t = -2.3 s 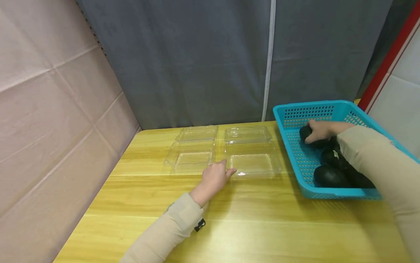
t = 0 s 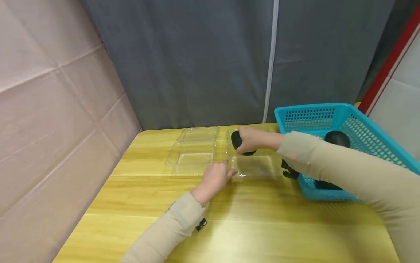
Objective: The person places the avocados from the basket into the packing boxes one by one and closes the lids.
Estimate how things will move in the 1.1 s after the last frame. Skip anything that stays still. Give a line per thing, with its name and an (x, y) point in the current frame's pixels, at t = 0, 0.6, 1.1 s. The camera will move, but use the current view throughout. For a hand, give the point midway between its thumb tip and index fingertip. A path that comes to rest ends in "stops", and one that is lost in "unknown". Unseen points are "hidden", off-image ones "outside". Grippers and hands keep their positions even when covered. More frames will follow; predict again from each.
dark green avocado: (241, 143) (241, 160) (241, 162)
right hand: (240, 141) (237, 158) (236, 159)

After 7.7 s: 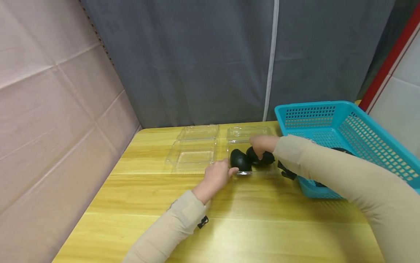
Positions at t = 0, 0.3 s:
right hand: (257, 153) (258, 134)

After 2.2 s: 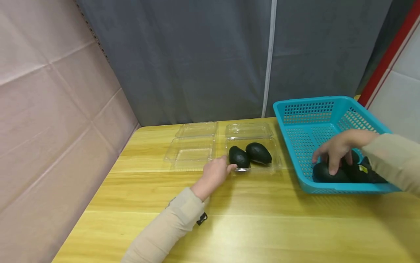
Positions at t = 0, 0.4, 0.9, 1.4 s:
dark green avocado: (330, 173) (328, 174) (326, 173) (322, 160)
right hand: (323, 169) (320, 176) (319, 174) (313, 160)

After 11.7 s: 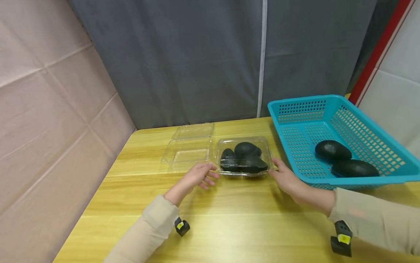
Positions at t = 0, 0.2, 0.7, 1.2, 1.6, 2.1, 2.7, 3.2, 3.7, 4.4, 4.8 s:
left hand: (215, 167) (215, 169) (218, 173) (220, 176) (222, 178) (222, 178) (222, 177) (220, 178) (207, 166) (196, 164) (197, 168)
right hand: (272, 164) (273, 166) (274, 165) (272, 167) (268, 168) (269, 168) (270, 167) (268, 183) (250, 181) (239, 168) (238, 167)

